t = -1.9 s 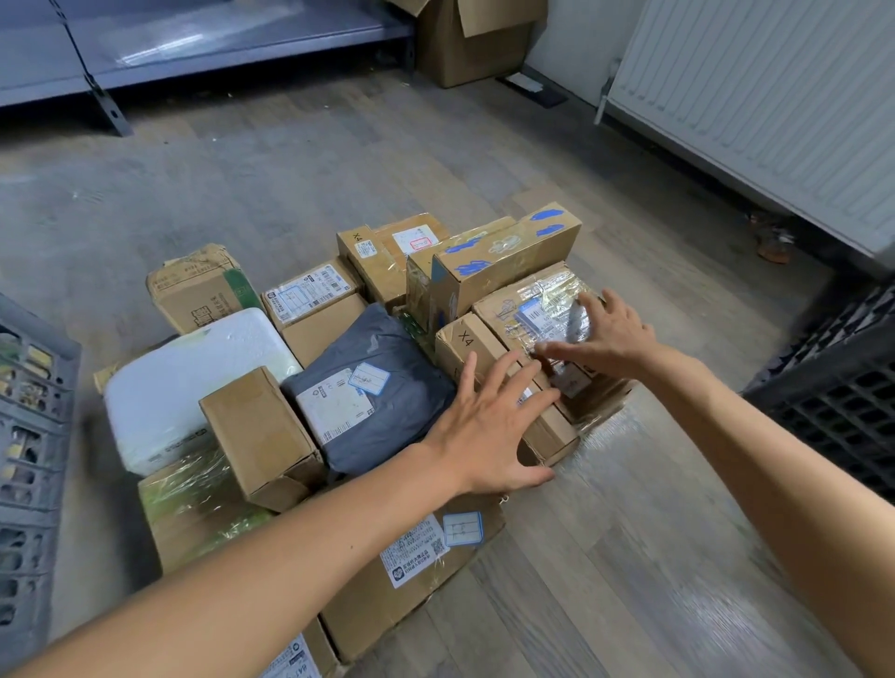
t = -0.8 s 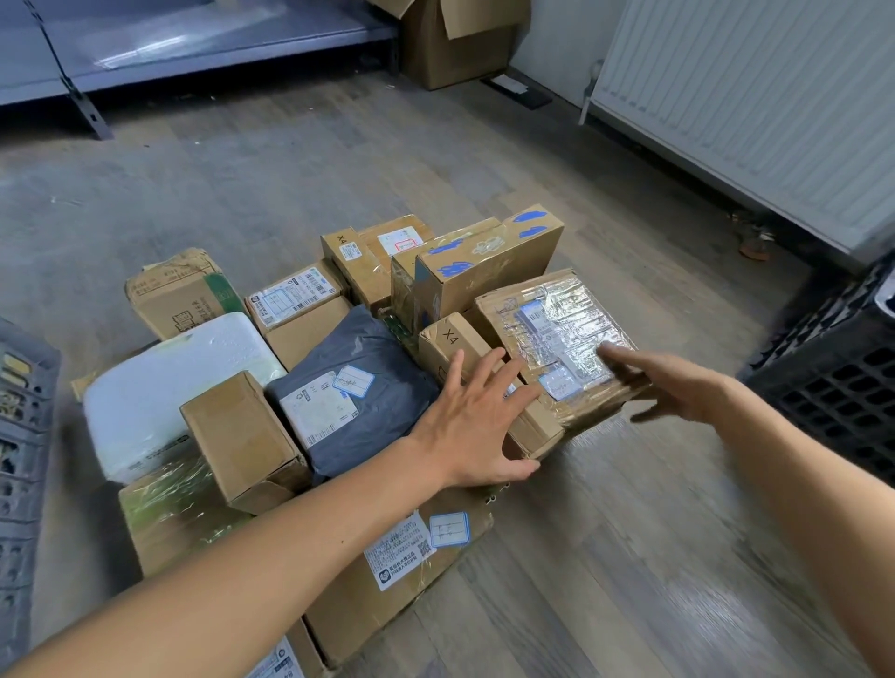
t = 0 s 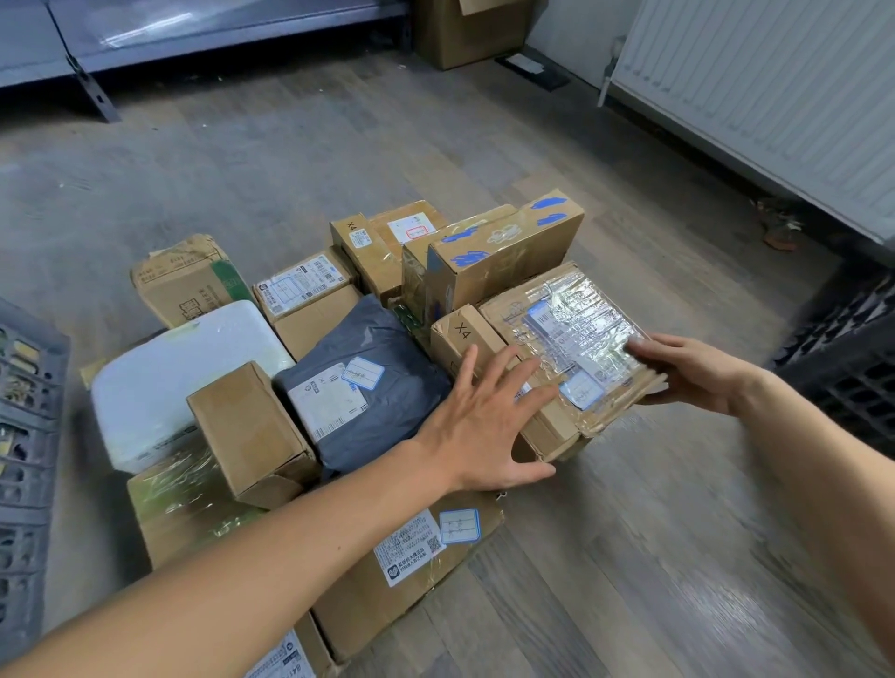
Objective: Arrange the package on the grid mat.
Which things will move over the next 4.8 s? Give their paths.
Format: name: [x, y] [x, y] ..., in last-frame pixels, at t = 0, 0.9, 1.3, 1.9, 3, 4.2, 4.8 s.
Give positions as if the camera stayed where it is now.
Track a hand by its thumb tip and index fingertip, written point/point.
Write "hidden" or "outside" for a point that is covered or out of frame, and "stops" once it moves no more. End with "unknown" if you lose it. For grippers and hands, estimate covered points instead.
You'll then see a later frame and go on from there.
flat tape-covered cardboard parcel with shipping labels: [573, 343] [566, 338] [568, 335] [561, 328] [561, 328] [566, 335] [576, 346]
left hand: [551, 464]/[551, 379] [548, 472]/[551, 380] [565, 432]/[554, 348] [508, 373]/[495, 291] [616, 424]/[574, 346] [601, 407]/[571, 346] [576, 372]/[547, 313]
right hand: [630, 351]/[617, 355] [623, 343]/[612, 353] [622, 312]/[632, 310] [530, 323]/[555, 259] [581, 341]/[606, 295] [630, 337]/[632, 330] [620, 293]/[643, 272]

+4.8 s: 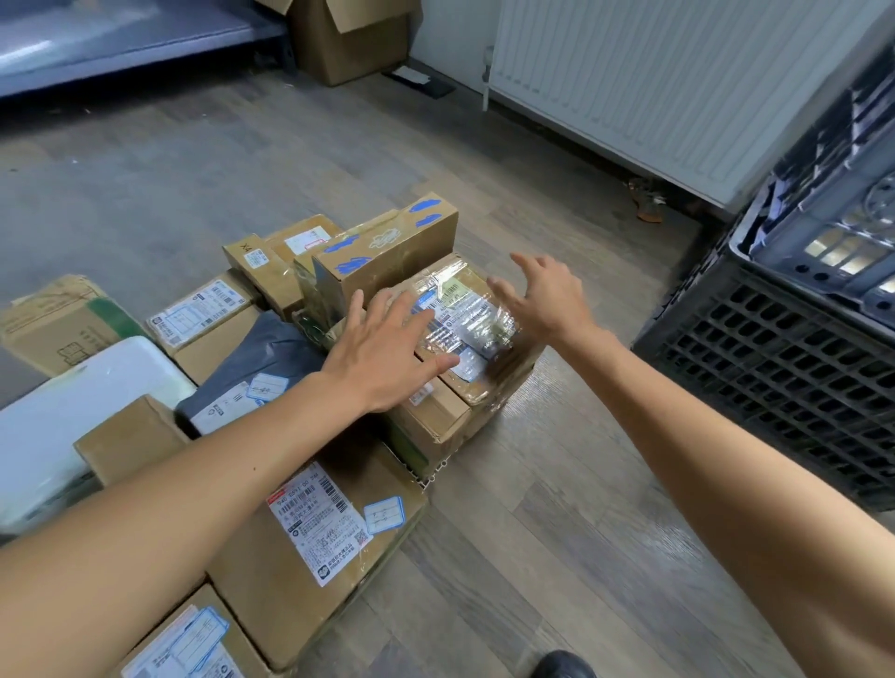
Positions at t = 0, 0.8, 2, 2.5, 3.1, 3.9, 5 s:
left hand: [454, 351]/[430, 303] [280, 327]/[257, 275] [239, 607]/[226, 567] outside outside/[254, 654] [205, 665]/[201, 671] [108, 594]/[84, 608]
right hand: [491, 276]/[513, 256] [262, 286]/[267, 212] [230, 601]/[245, 519] [299, 672]/[259, 612] [310, 639]/[270, 587] outside/[209, 630] outside/[210, 622]

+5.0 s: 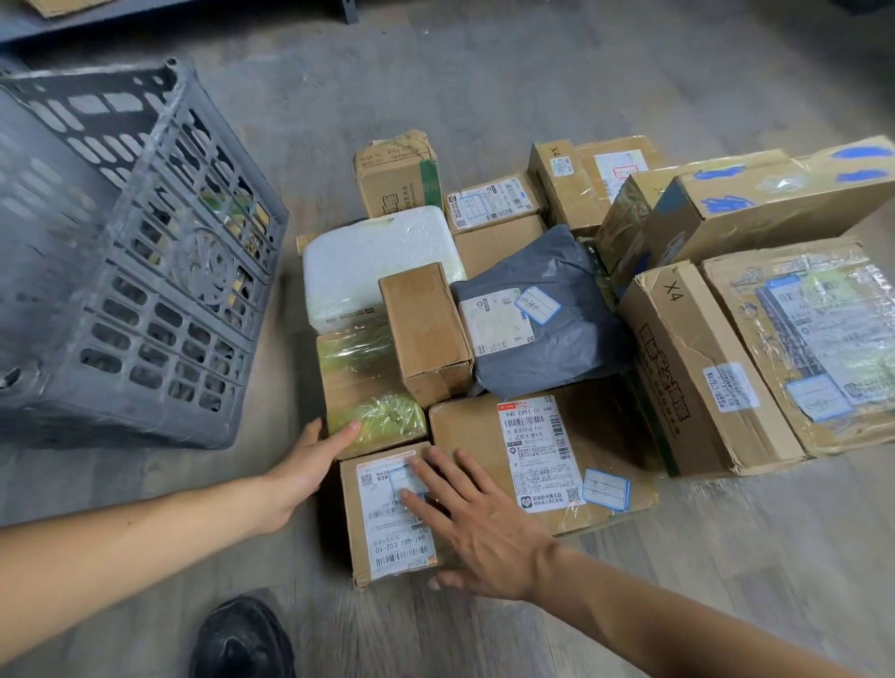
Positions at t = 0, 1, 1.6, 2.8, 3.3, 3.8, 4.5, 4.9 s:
brown cardboard box with green stripe and black lettering: hidden [105, 259] [105, 259] [172, 249] outside outside [606, 210] [577, 251]
left hand: [358, 412]/[334, 408] [232, 210]/[183, 127] [42, 219]/outside [147, 263]/[142, 271] unknown
right hand: [431, 574]/[411, 481] [219, 198]/[216, 95] outside [151, 257]/[174, 262] outside outside [703, 227]/[696, 169] [665, 258]/[660, 190]

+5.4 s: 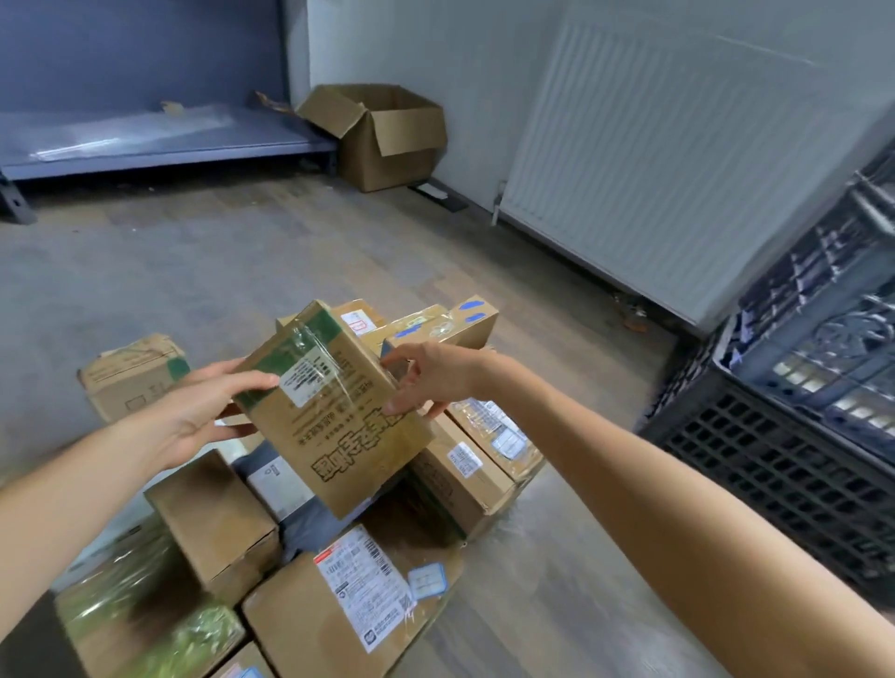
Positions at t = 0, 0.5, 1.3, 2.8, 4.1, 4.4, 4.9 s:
brown cardboard box with green stripe and black lettering: [333, 407] [351, 453] [351, 505] [351, 513] [361, 572] stops
left hand: [279, 386]/[272, 369] [269, 487]/[267, 458] [330, 525]/[318, 480] [350, 472]/[324, 433] [400, 634]/[368, 559] [414, 633]/[382, 542] [396, 643]/[407, 557]
right hand: [391, 409]/[380, 366] [392, 432]/[365, 396] [388, 486]/[336, 440] [352, 396]/[344, 371] [439, 582]/[351, 511] [442, 585]/[354, 514] [447, 583]/[354, 511]

